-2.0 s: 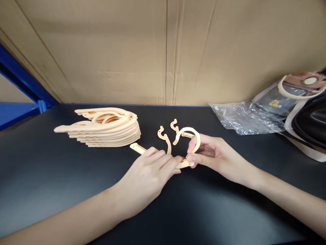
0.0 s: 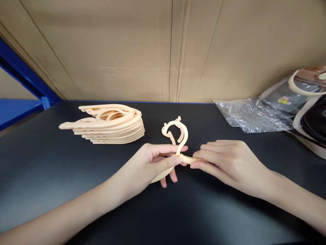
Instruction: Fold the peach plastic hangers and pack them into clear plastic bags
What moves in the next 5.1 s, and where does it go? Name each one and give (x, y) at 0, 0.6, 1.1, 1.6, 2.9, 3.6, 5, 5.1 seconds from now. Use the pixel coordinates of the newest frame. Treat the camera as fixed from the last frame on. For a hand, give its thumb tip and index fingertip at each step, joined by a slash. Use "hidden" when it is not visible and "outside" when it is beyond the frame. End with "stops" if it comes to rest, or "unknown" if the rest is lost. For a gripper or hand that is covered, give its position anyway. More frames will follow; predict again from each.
peach folding hanger with hook: (177, 158) (192, 157) (201, 141) (200, 137) (229, 122) (204, 135) (194, 146) (194, 146)
peach hanger arm piece: (193, 161) (243, 143) (246, 127) (209, 122) (202, 129) (221, 103) (206, 119) (206, 119)
small curved peach hanger clip: (169, 135) (169, 135) (169, 135) hidden (167, 151) (162, 146) (166, 159) (165, 160)
left hand: (185, 157)/(192, 159) (183, 170)/(198, 162) (175, 151)/(178, 139) (152, 151)/(166, 134) (150, 152)/(168, 148) (168, 146)/(157, 157) (172, 157)/(157, 165) (172, 158)/(157, 165)
right hand: (194, 165)/(196, 166) (194, 157)/(181, 142) (206, 141)/(195, 134) (202, 142)/(198, 140) (231, 124)/(230, 113) (201, 145)/(201, 145) (200, 159)/(196, 155) (199, 160)/(196, 156)

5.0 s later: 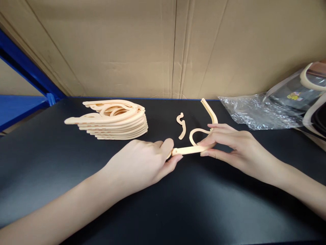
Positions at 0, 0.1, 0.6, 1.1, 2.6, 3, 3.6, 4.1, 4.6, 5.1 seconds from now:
peach folding hanger with hook: (199, 142) (199, 142) (199, 143) (201, 142) (180, 163) (182, 164) (176, 151) (168, 150) (161, 150) (159, 150)
peach hanger arm piece: (211, 114) (211, 115) (210, 121) (213, 113) (210, 182) (203, 187) (199, 187) (190, 167) (186, 169) (182, 165)
small curved peach hanger clip: (170, 154) (170, 155) (169, 156) (154, 121) hidden hidden hidden hidden hidden hidden
small curved peach hanger clip: (182, 126) (182, 126) (182, 126) (182, 126) (182, 126) (188, 124) (268, 168) (268, 168) (230, 156) (207, 149)
left hand: (176, 153)/(161, 160) (176, 153)/(160, 160) (183, 159)/(163, 158) (169, 151)/(178, 149) (167, 144)/(173, 135) (182, 161)/(185, 155) (190, 185)/(188, 183) (182, 171)/(194, 165) (185, 173)/(189, 172) (187, 171)/(186, 168)
right hand: (204, 155)/(201, 151) (203, 156)/(201, 152) (205, 156)/(200, 154) (202, 154)/(202, 150) (199, 173)/(184, 153) (196, 151)/(188, 129) (219, 138)/(223, 133) (222, 151)/(220, 143) (221, 160)/(227, 155) (205, 155)/(210, 157)

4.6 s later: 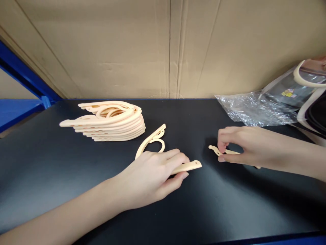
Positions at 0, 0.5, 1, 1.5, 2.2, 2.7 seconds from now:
peach hanger arm piece: (183, 167) (180, 164) (179, 160) (178, 158) (181, 160) (182, 164)
small curved peach hanger clip: (227, 153) (203, 148) (204, 153) (201, 150) (204, 156) (204, 165)
left hand: (183, 172)/(187, 170) (185, 170)/(184, 167) (185, 163)/(189, 155) (184, 161)/(188, 153) (185, 163)/(190, 161) (190, 168)/(191, 166)
right hand: (219, 158)/(224, 153) (202, 153)/(207, 155) (202, 156)/(202, 162) (201, 152)/(203, 160) (205, 159)/(207, 167) (210, 168)/(211, 168)

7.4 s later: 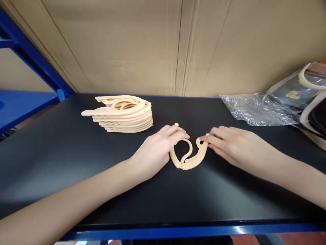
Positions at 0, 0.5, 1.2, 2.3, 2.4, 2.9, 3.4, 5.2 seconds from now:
peach folding hanger with hook: (185, 155) (198, 154) (196, 152) (199, 148) (200, 148) (130, 88) (114, 98) (117, 100)
left hand: (171, 141)/(188, 139) (177, 151)/(195, 136) (188, 167)/(193, 134) (188, 164)/(194, 135) (189, 163)/(196, 134) (130, 102)/(129, 74) (112, 105)/(114, 91) (108, 109)/(109, 87)
right hand: (212, 145)/(203, 143) (200, 134)/(195, 135) (201, 133)/(197, 132) (206, 121)/(201, 127) (206, 122)/(201, 127) (202, 126)/(200, 132) (201, 128)/(199, 132) (201, 129)/(199, 133)

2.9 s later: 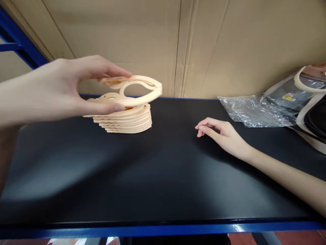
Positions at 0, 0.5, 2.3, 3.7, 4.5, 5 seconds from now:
peach folding hanger with hook: (130, 92) (115, 101) (117, 103) (121, 105) stops
left hand: (130, 105)/(129, 78) (113, 107)/(115, 93) (109, 111)/(110, 90) (111, 121)/(115, 95) (112, 124)/(117, 98) (111, 124)/(117, 97)

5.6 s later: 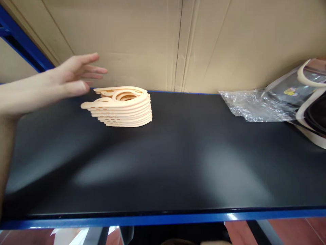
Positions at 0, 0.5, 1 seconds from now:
left hand: (100, 97)/(99, 59) (50, 42)/(89, 39) (44, 31)/(78, 43)
right hand: outside (178, 230)/(176, 226) (166, 233)/(167, 222)

